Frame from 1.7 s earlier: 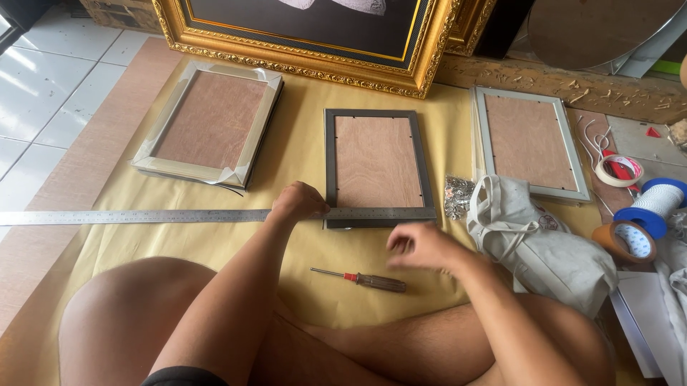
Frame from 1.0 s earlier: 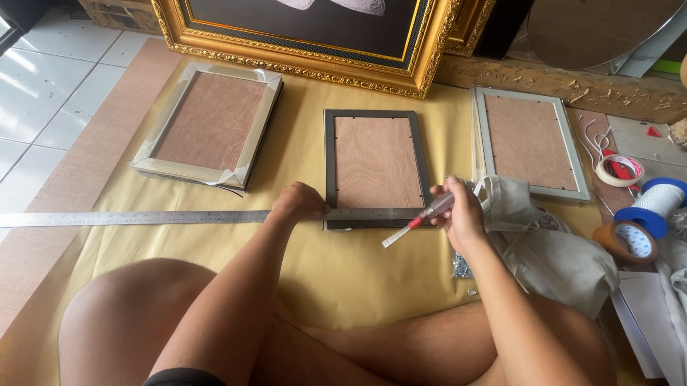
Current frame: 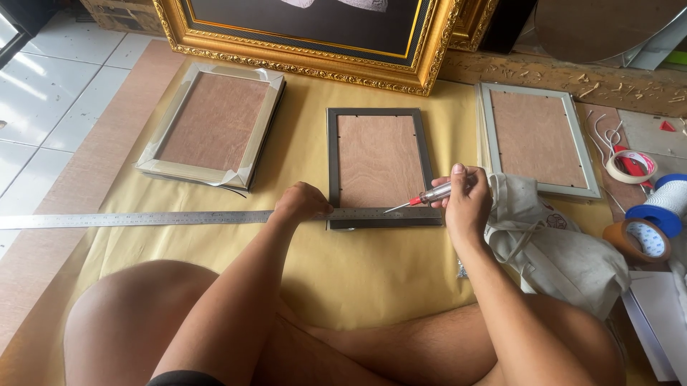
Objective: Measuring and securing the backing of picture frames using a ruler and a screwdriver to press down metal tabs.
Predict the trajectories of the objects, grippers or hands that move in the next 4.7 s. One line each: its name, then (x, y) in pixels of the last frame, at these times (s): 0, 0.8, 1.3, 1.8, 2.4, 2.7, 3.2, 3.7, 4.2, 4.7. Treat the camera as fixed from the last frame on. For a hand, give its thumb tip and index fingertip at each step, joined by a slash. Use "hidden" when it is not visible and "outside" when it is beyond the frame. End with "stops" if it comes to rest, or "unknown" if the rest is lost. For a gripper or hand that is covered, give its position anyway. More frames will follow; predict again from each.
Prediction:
long steel ruler: (213, 218) (212, 217) (213, 217) (214, 218) (193, 224) (195, 241) (235, 246) (251, 244) stops
screwdriver with clear and red handle: (424, 198) (420, 202) (415, 202) (412, 202) (379, 187) (487, 185) (480, 176) (500, 184) (491, 245) (480, 241)
left hand: (331, 212)/(328, 205) (334, 212)/(328, 206) (332, 211)/(327, 205) (333, 211)/(327, 205) (323, 208)/(327, 209) (330, 226)/(334, 225) (352, 253)/(350, 248) (404, 265)/(408, 228) (399, 251)/(392, 219) (397, 257)/(391, 223)
right hand: (459, 165)/(454, 174) (446, 167)/(443, 176) (426, 172)/(432, 177) (423, 172)/(429, 177) (363, 181)/(372, 184) (535, 179)/(514, 179) (501, 201)/(495, 195) (476, 187)/(480, 194) (488, 263)/(497, 272) (482, 255)/(485, 252)

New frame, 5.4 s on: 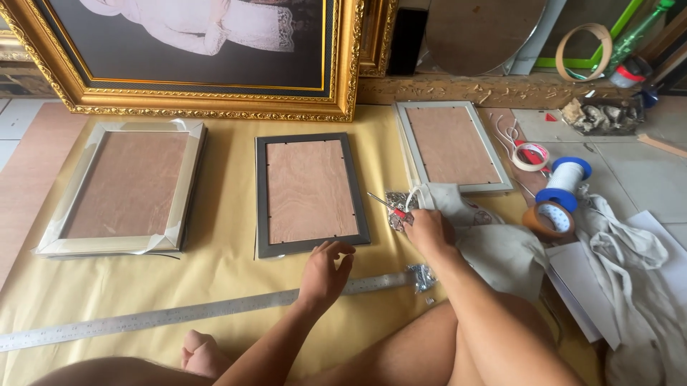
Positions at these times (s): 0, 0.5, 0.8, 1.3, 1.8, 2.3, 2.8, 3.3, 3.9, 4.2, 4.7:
screwdriver with clear and red handle: (403, 216) (401, 214) (417, 208) (388, 209) (360, 222) (357, 223) (415, 198) (361, 231) (361, 229) (373, 223) (391, 216)
small metal frame hanger: hidden hidden hidden (370, 226) (348, 238) (336, 247) (320, 236) hidden hidden hidden hidden
left hand: (350, 258)/(353, 252) (350, 259)/(355, 256) (338, 256)/(342, 252) (277, 236)/(256, 227) (346, 239)/(348, 231) (338, 247)/(337, 249) (321, 233)/(319, 237) (266, 228)/(262, 235) (278, 233)/(273, 240) (277, 233)/(273, 241) (288, 237)/(282, 242)
right hand: (405, 223)/(407, 225) (398, 223)/(405, 226) (411, 222)/(415, 226) (372, 216)/(373, 232) (348, 242)/(353, 245) (341, 250)/(342, 241) (402, 218)/(404, 210) (360, 250)/(368, 249) (363, 250)/(365, 250) (367, 245)/(372, 238) (384, 233)/(388, 240)

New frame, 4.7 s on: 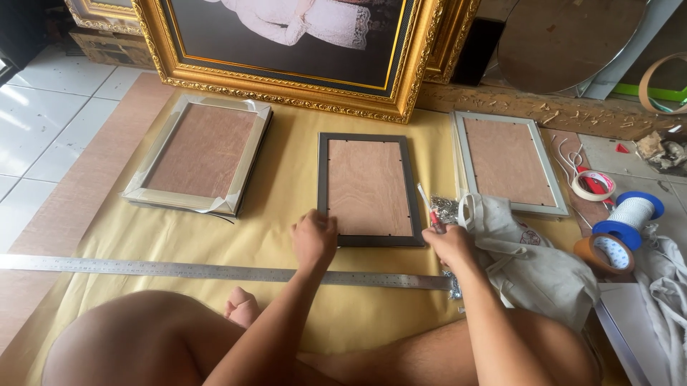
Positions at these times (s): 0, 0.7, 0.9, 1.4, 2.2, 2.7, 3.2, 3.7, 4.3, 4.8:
screwdriver with clear and red handle: (435, 220) (406, 210) (402, 210) (416, 207) (388, 205) (388, 208) (386, 211) (385, 211) (383, 211) (379, 215)
small metal frame hanger: hidden (381, 228) (380, 226) (376, 226) (362, 232) (354, 235) (354, 239) stops
left hand: (333, 222)/(326, 226) (374, 231)/(376, 226) (376, 230)/(377, 226) (371, 228)/(374, 225) (345, 235)/(350, 235) stops
right hand: (426, 235)/(428, 242) (384, 225)/(383, 220) (383, 225)/(381, 221) (398, 218)/(402, 217) (402, 212)/(405, 193) (397, 195)/(405, 183) (393, 198)/(401, 187) (391, 202)/(398, 185) (389, 200)/(396, 184) (383, 203)/(391, 186)

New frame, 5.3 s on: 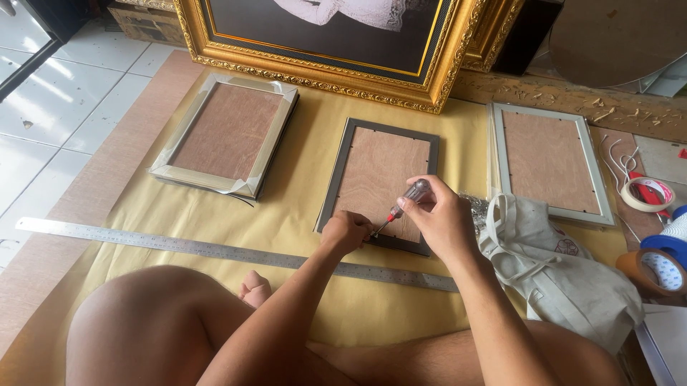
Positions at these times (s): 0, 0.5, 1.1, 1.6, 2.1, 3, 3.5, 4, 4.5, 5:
screwdriver with clear and red handle: (399, 209) (397, 214) (387, 218) (383, 216) (386, 223) stops
left hand: (367, 230)/(372, 231) (367, 233)/(369, 231) (368, 249)/(370, 226) (381, 254)/(370, 230) (372, 239)/(371, 233) (369, 234)/(374, 236) (367, 244)/(369, 235) (372, 243)/(373, 234) (369, 237)/(374, 236) (368, 236)/(374, 237)
right hand: (400, 200)/(408, 181) (401, 214)/(401, 202) (384, 206)/(405, 200) (393, 216)/(387, 208) (389, 206)/(398, 210) (385, 220)/(385, 220) stops

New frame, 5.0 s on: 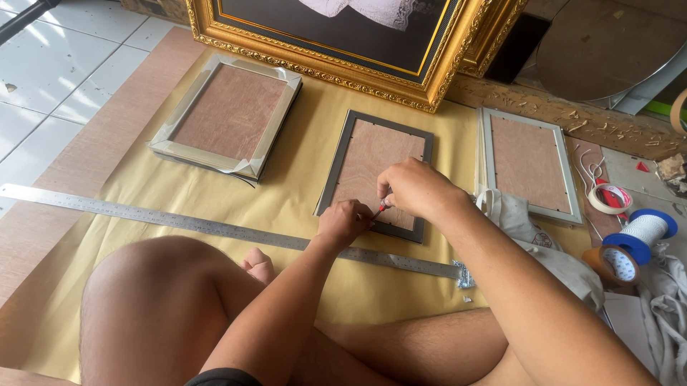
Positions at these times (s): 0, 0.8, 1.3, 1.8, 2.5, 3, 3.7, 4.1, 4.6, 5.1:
left hand: (366, 221)/(371, 222) (361, 237)/(363, 228) (361, 246)/(364, 228) (363, 252)/(372, 232) (361, 257)/(372, 233) stops
right hand: (393, 203)/(386, 201) (388, 203)/(383, 201) (401, 188)/(416, 192) (379, 186)/(387, 199) (376, 201)/(401, 191) (389, 194)/(407, 194) (388, 200)/(382, 208) (402, 206)/(387, 208) (403, 206)/(385, 210) (396, 212)/(388, 213)

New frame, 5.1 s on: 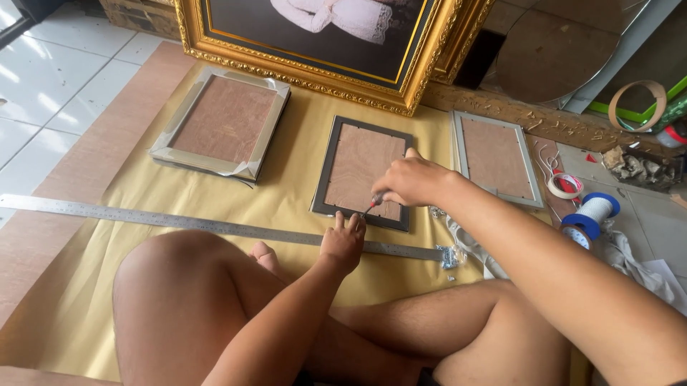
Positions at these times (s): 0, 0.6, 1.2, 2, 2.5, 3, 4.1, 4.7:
right hand: (384, 199)/(377, 201) (381, 183)/(380, 193) (380, 181)/(385, 192) (392, 190)/(376, 195) (397, 191)/(380, 190) (389, 200)/(384, 181) (380, 187)/(391, 196) (371, 196)/(390, 181)

